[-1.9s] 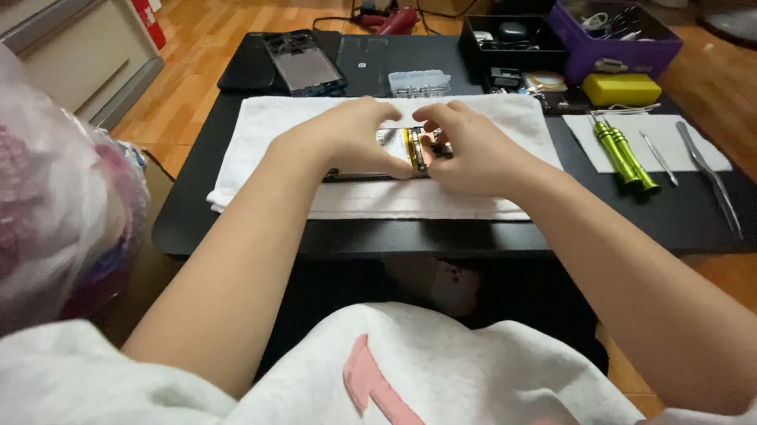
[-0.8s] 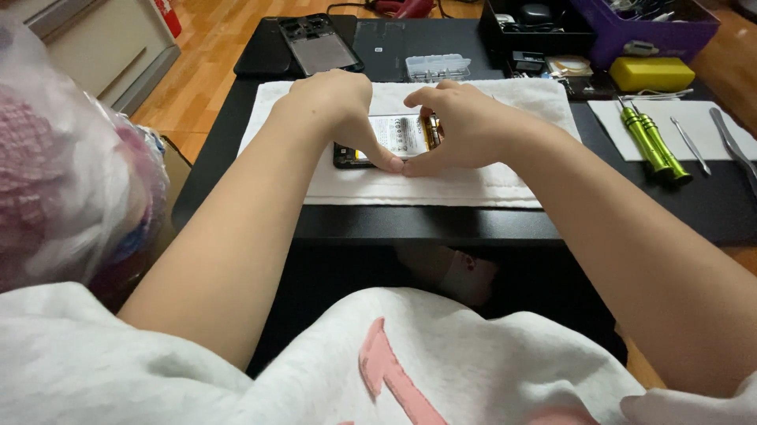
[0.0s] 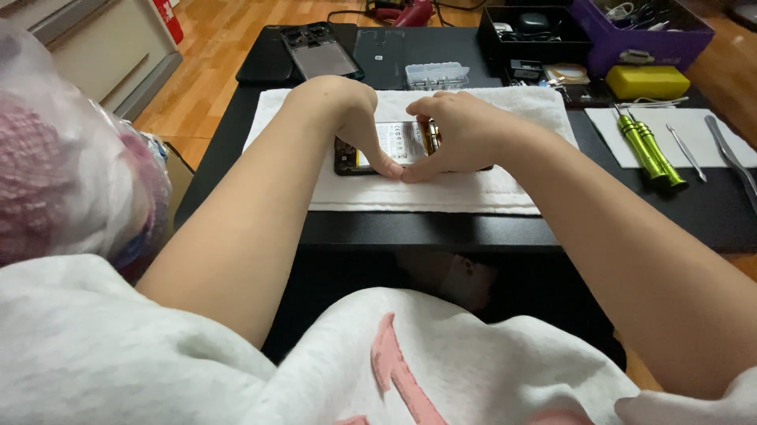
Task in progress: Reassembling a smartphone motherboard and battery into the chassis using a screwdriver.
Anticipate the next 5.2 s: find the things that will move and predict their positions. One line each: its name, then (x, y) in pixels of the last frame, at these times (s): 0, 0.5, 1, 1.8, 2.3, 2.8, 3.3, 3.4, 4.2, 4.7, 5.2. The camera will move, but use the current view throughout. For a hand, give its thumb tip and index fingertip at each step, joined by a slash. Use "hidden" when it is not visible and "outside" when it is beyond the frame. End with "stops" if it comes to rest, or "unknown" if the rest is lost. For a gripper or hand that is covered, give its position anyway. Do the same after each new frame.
left hand: (406, 183)/(362, 130) (407, 186)/(357, 134) (400, 182)/(353, 133) (405, 183)/(361, 125) (403, 179)/(364, 122) (406, 181)/(365, 112) (406, 182)/(364, 105) (406, 181)/(363, 104) (405, 174)/(372, 118) (398, 154)/(374, 121) (400, 153)/(379, 120)
right hand: (406, 181)/(411, 113) (405, 187)/(411, 117) (407, 182)/(436, 147) (404, 182)/(415, 128) (404, 179)/(421, 148) (407, 182)/(414, 125) (405, 181)/(415, 121) (404, 181)/(416, 121) (406, 182)/(418, 117) (405, 181)/(417, 114) (414, 166)/(421, 116)

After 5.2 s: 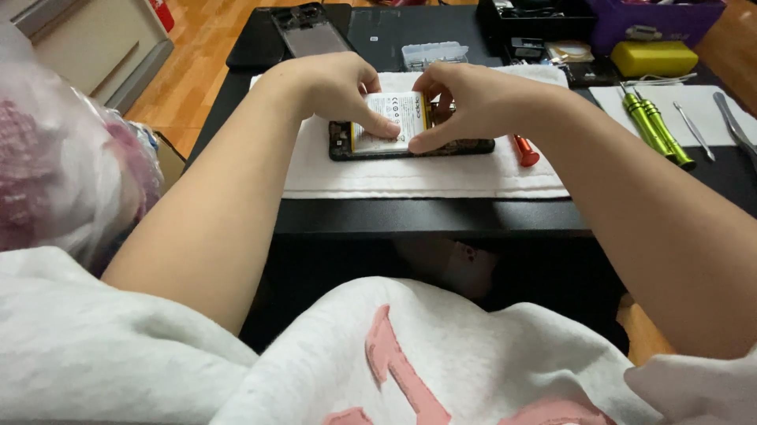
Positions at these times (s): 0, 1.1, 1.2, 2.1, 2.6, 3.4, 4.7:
white phone battery with yellow edges: (389, 122) (390, 119) (389, 119) (391, 120) (387, 121) (377, 127) (370, 123)
left hand: (397, 138)/(374, 104) (396, 138)/(379, 104) (396, 138)/(378, 104) (413, 80)/(381, 112) (338, 56)/(355, 73) (339, 115)/(360, 94) (335, 122)/(359, 94)
right hand: (411, 151)/(418, 99) (411, 152)/(420, 96) (412, 153)/(421, 98) (412, 102)/(414, 93) (408, 100)/(405, 100) (351, 97)/(366, 106) (348, 82)/(368, 92)

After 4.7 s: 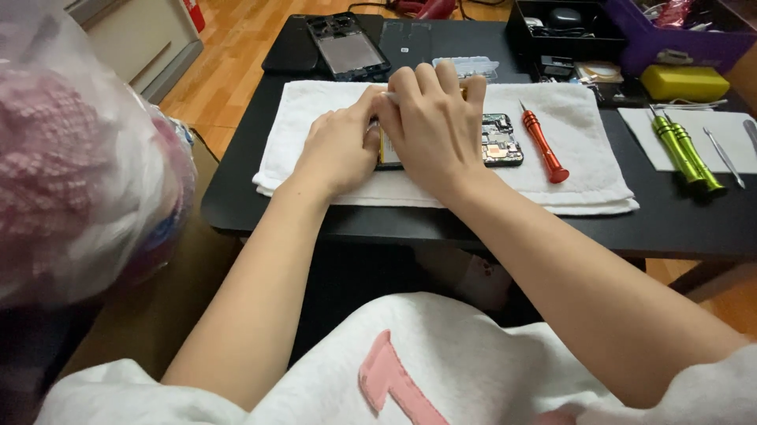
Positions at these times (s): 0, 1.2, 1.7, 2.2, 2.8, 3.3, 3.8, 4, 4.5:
white phone battery with yellow edges: (402, 132) (420, 184) (441, 81) (336, 56) (336, 61) (353, 39) (362, 45) stops
left hand: (367, 130)/(392, 104) (371, 127)/(406, 105) (432, 74)/(423, 75) (317, 38)/(312, 41) (297, 29)/(292, 34) (331, 40)/(290, 27) (320, 65)/(306, 36) (325, 63)/(322, 49) (352, 70)/(355, 38)
right hand: (385, 92)/(403, 102) (430, 182)/(410, 188) (448, 62)/(441, 25) (472, 121)/(467, 101) (473, 129)/(468, 112) (477, 127)/(472, 112) (476, 129)/(470, 123) stops

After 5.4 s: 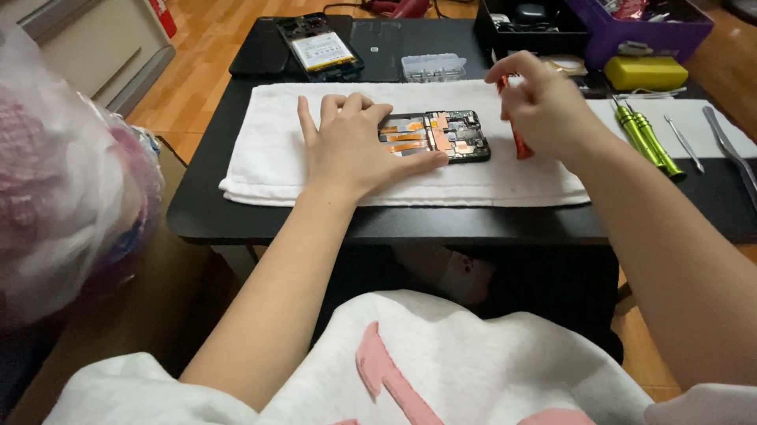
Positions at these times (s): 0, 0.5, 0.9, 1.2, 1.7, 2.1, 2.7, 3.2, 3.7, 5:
open smartphone chassis: (408, 138) (409, 138) (410, 138) (410, 137) (408, 138) (408, 138) (408, 138) (424, 134) (455, 135) (454, 134)
red precision screwdriver: (513, 118) (554, 78) (571, 85) (583, 98) (588, 97) (589, 97) (588, 95) (585, 96) (464, 77) (400, 77)
left hand: (448, 159)/(390, 112) (449, 161)/(393, 112) (454, 163)/(407, 110) (455, 158)/(406, 106) (235, 92)/(259, 76) (214, 102)/(259, 85) (352, 178)/(344, 98) (369, 171)/(358, 82) (364, 93)/(368, 78) (385, 136)/(401, 138)
right hand: (515, 91)/(488, 85) (533, 56)/(520, 94) (547, 62)/(543, 99) (580, 74)/(568, 103) (561, 74)/(568, 107) (566, 71)/(568, 107) (565, 69)/(561, 102) (565, 69)/(557, 101) (420, 89)/(433, 100) (375, 115)/outside

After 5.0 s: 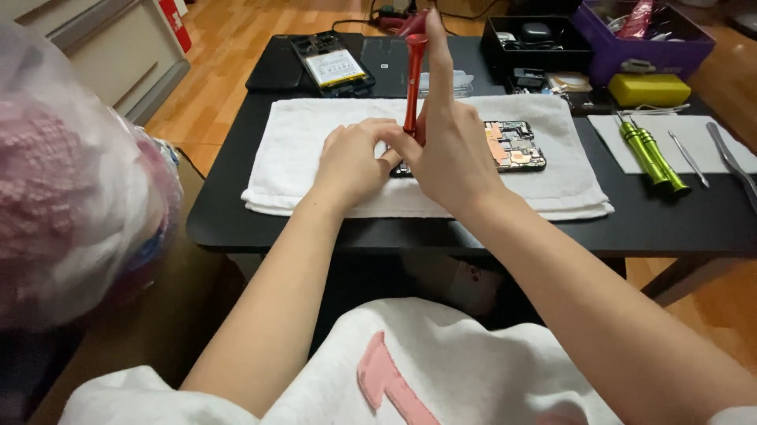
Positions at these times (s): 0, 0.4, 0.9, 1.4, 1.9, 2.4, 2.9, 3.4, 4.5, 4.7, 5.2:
red precision screwdriver: (413, 94) (405, 96) (396, 97) (404, 91) (401, 93) (403, 91) (400, 94) (407, 88) stops
left hand: (396, 149)/(411, 152) (396, 142)/(411, 149) (397, 143)/(414, 145) (400, 146)/(415, 134) (397, 142)/(415, 140) (400, 144)/(415, 140) (396, 145)/(402, 153) (400, 148)/(415, 136) (404, 143)/(409, 145) (406, 143)/(409, 139) (402, 143)/(407, 150)
right hand: (388, 130)/(438, 22) (386, 129)/(404, 35) (395, 131)/(387, 40) (407, 131)/(404, 37) (392, 138)/(398, 39) (406, 136)/(399, 37) (394, 137)/(401, 41) (406, 132)/(411, 30) (396, 136)/(424, 32) (403, 138)/(425, 31) (394, 138)/(419, 33)

